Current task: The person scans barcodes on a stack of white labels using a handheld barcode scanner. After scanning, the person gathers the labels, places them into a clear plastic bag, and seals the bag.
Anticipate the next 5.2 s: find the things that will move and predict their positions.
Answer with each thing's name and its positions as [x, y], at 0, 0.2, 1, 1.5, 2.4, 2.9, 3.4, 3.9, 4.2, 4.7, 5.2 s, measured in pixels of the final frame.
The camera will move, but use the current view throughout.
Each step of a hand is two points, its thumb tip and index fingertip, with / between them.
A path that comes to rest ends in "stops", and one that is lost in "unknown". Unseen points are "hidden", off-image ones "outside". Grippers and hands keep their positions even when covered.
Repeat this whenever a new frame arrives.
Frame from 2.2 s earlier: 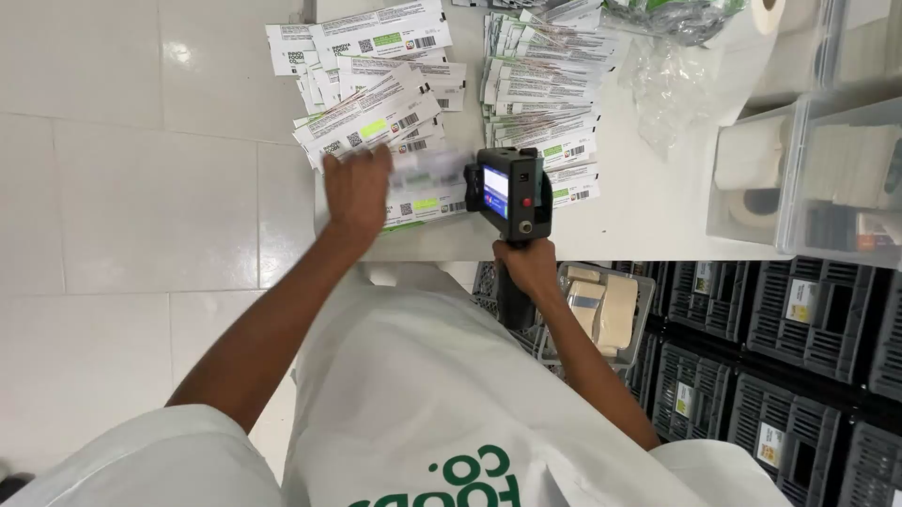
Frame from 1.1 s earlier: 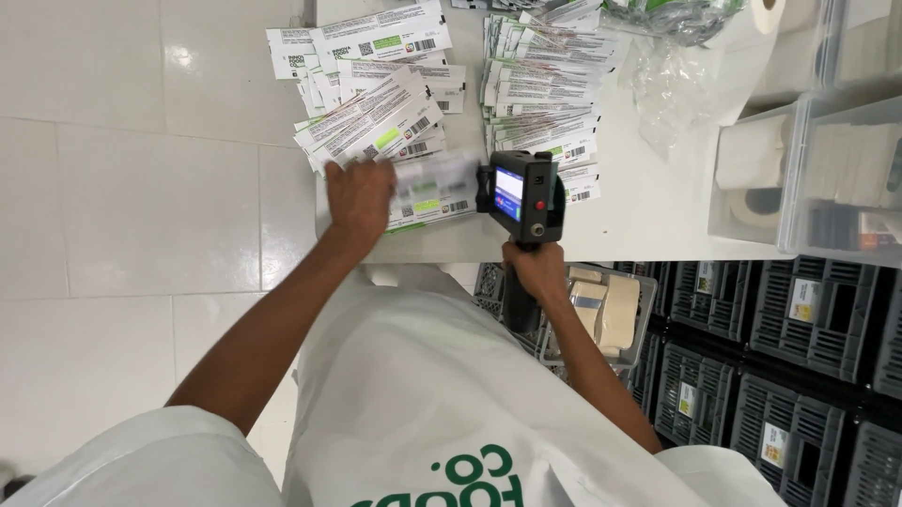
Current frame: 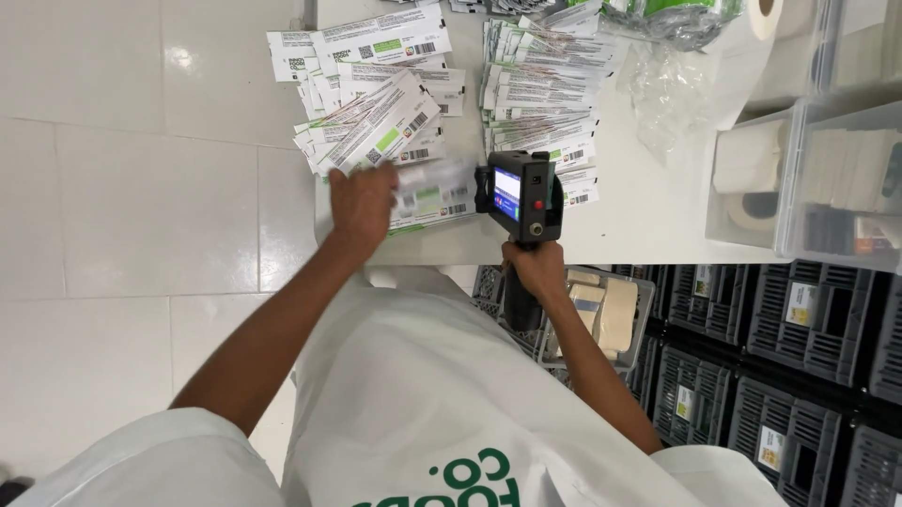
black handheld scanner: [521, 201] [475, 206] [485, 204] [476, 205] [471, 203] [480, 202] [491, 203] [510, 199] [474, 204] [462, 206] [459, 205]
left hand: [388, 196]/[392, 192] [387, 193]/[384, 174] [384, 203]/[384, 198] [384, 204]/[384, 197] [395, 204]/[387, 179] [385, 190]/[380, 170] [375, 176]/[375, 154] [367, 168]/[368, 154] [379, 202]/[380, 196] stops
right hand: [498, 252]/[507, 256] [470, 259]/[474, 264] [479, 253]/[487, 255] [471, 254]/[477, 257] [463, 254]/[471, 260] [472, 255]/[478, 257] [475, 254]/[484, 260] [492, 252]/[498, 259] [471, 254]/[476, 260] [460, 255]/[466, 259] [459, 257]/[467, 260]

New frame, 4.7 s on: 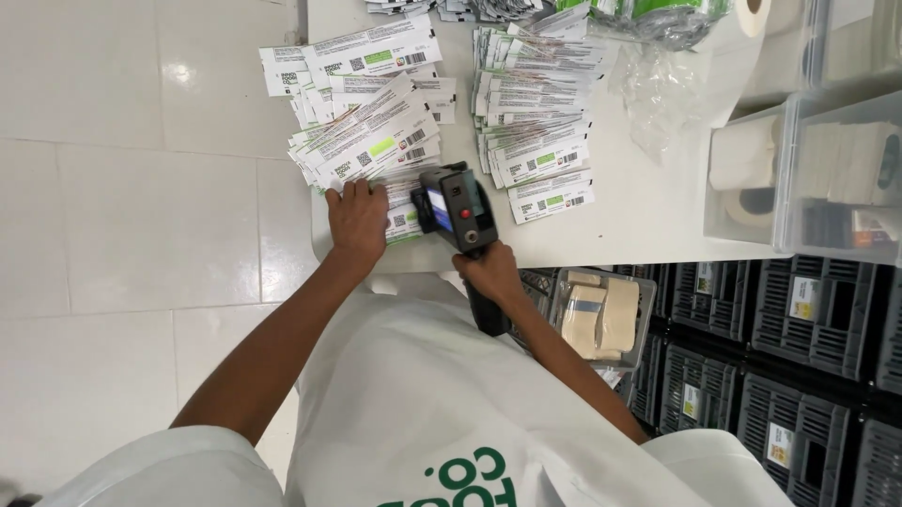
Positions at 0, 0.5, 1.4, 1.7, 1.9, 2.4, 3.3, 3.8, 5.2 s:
black handheld scanner: [457, 213] [454, 211] [506, 209] [466, 210] [502, 205] [508, 199] [460, 213] [475, 212] [515, 215]
left hand: [378, 216]/[376, 207] [379, 216]/[376, 204] [368, 182]/[367, 167] [376, 212]/[377, 209] [361, 182]/[363, 174] [382, 205]/[382, 198] [376, 210]/[381, 204] [380, 200]/[381, 185] [431, 228]/[430, 162]
right hand: [457, 261]/[463, 265] [456, 263]/[464, 266] [489, 261]/[497, 258] [466, 258]/[471, 263] [486, 257]/[491, 261] [490, 251]/[500, 251] [461, 262]/[468, 265] [470, 265]/[475, 269] [497, 263]/[505, 265]

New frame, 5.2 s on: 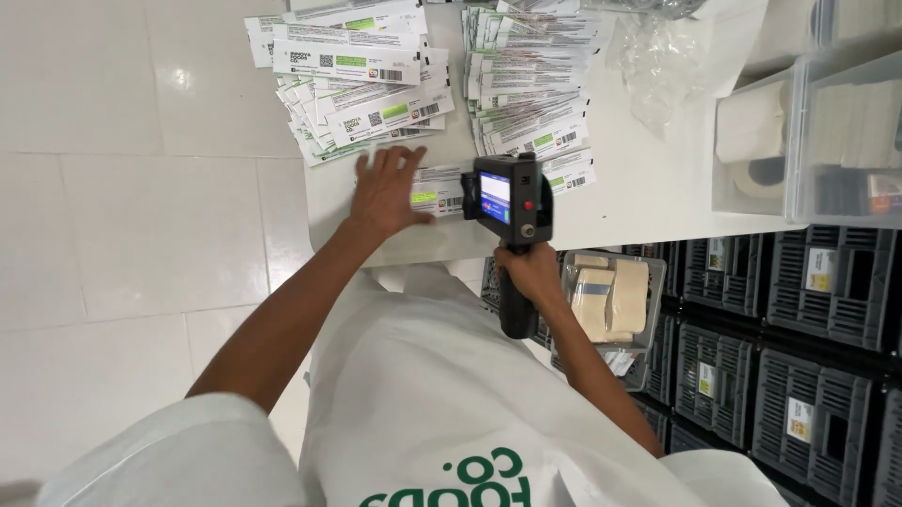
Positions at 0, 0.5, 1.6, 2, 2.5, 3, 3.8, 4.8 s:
black handheld scanner: [512, 201] [507, 200] [479, 197] [538, 200] [534, 198] [531, 201] [487, 195] [470, 202]
left hand: [428, 219]/[423, 152] [384, 195]/[385, 190] [391, 198]/[381, 150] [371, 161]/[368, 134] [386, 171]/[387, 150] [389, 184]/[386, 186] [369, 171]/[364, 152] [384, 202]/[384, 184]
right hand: [495, 252]/[505, 253] [495, 251]/[500, 259] [471, 247]/[479, 252] [513, 255]/[518, 254] [506, 256]/[516, 251] [501, 259]/[513, 255] [474, 249]/[480, 251] [464, 256]/[473, 258]

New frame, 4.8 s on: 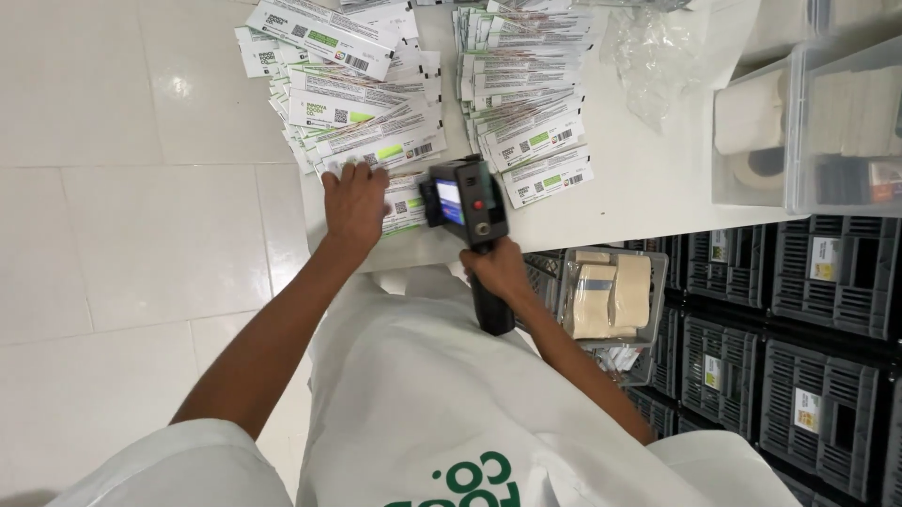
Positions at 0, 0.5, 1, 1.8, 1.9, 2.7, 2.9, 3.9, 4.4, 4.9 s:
black handheld scanner: [467, 204] [488, 200] [522, 195] [462, 209] [483, 203] [487, 202] [457, 210] [466, 207] [480, 204] [489, 202]
left hand: [381, 206]/[381, 188] [362, 180]/[360, 155] [387, 215]/[387, 213] [382, 216]/[379, 207] [381, 216]/[381, 211] [366, 195]/[359, 176] [381, 217]/[379, 208] [392, 212]/[379, 187] [379, 200]/[369, 171] [364, 185]/[362, 165]
right hand: [463, 258]/[471, 260] [480, 252]/[487, 254] [507, 249]/[515, 248] [462, 258]/[472, 258] [483, 252]/[490, 254] [480, 255]/[488, 256] [458, 260]/[467, 261] [467, 258]/[474, 263] [474, 256]/[482, 260] [480, 255]/[487, 258]

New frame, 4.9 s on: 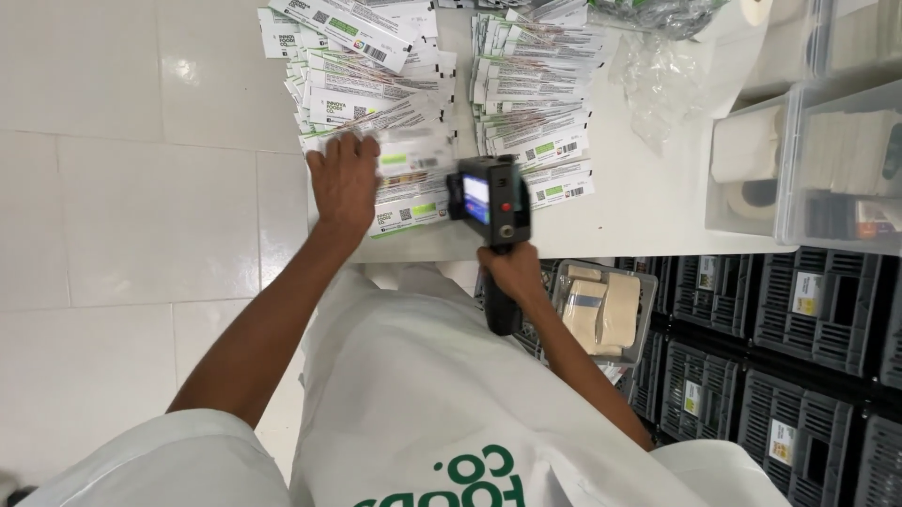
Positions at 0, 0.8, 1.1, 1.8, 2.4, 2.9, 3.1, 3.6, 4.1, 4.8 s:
black handheld scanner: [492, 204] [473, 207] [479, 209] [460, 213] [464, 210] [460, 210] [492, 205] [483, 209] [502, 207] [511, 204]
left hand: [370, 177]/[370, 157] [384, 215]/[384, 208] [386, 218]/[384, 207] [382, 216]/[384, 209] [384, 211]/[383, 202] [387, 213]/[385, 202] [388, 217]/[386, 208] [387, 217]/[384, 208] [389, 218]/[388, 214] [397, 211]/[395, 209]
right hand: [479, 255]/[485, 259] [471, 256]/[478, 258] [471, 261]/[479, 265] [461, 263]/[468, 265] [460, 259]/[467, 262] [462, 260]/[469, 263] [484, 254]/[492, 260] [478, 258]/[487, 264] [488, 252]/[496, 256] [493, 252]/[501, 253]

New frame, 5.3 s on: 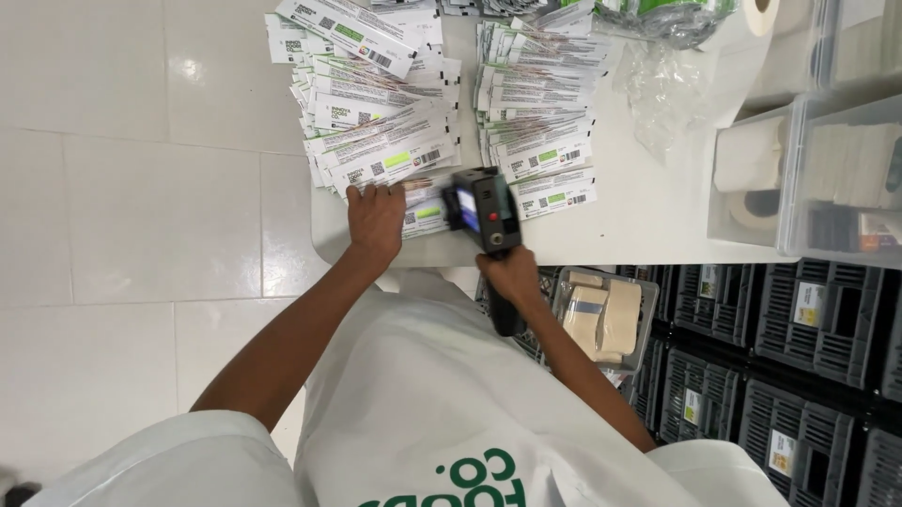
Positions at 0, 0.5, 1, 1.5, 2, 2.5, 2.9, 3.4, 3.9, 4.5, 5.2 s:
black handheld scanner: [483, 214] [463, 218] [468, 217] [528, 218] [463, 212] [498, 208] [460, 211] [484, 209] [538, 220] [529, 212] [515, 210]
white barcode label: [348, 31] [348, 31] [348, 31] [348, 31] [348, 31] [348, 31] [348, 31] [348, 31] [344, 15] [383, 18] [383, 18]
white barcode label: hidden hidden hidden [403, 173] [407, 131] [407, 131] hidden hidden hidden hidden hidden
left hand: [388, 215]/[392, 208] [387, 214]/[387, 194] [388, 210]/[392, 191] [379, 182]/[383, 188] [385, 209]/[385, 196] [388, 210]/[388, 207] [391, 213]/[389, 197] [383, 215]/[387, 214] [406, 77]/[376, 38] [451, 111]/[446, 82] [397, 195]/[394, 194]
right hand: [480, 260]/[489, 264] [465, 267]/[471, 270] [467, 267]/[470, 267] [502, 268]/[513, 264] [461, 263]/[468, 266] [486, 256]/[492, 260] [460, 262]/[466, 267] [478, 256]/[490, 256] [518, 269]/[517, 268] [510, 265]/[507, 273] [499, 258]/[503, 264]

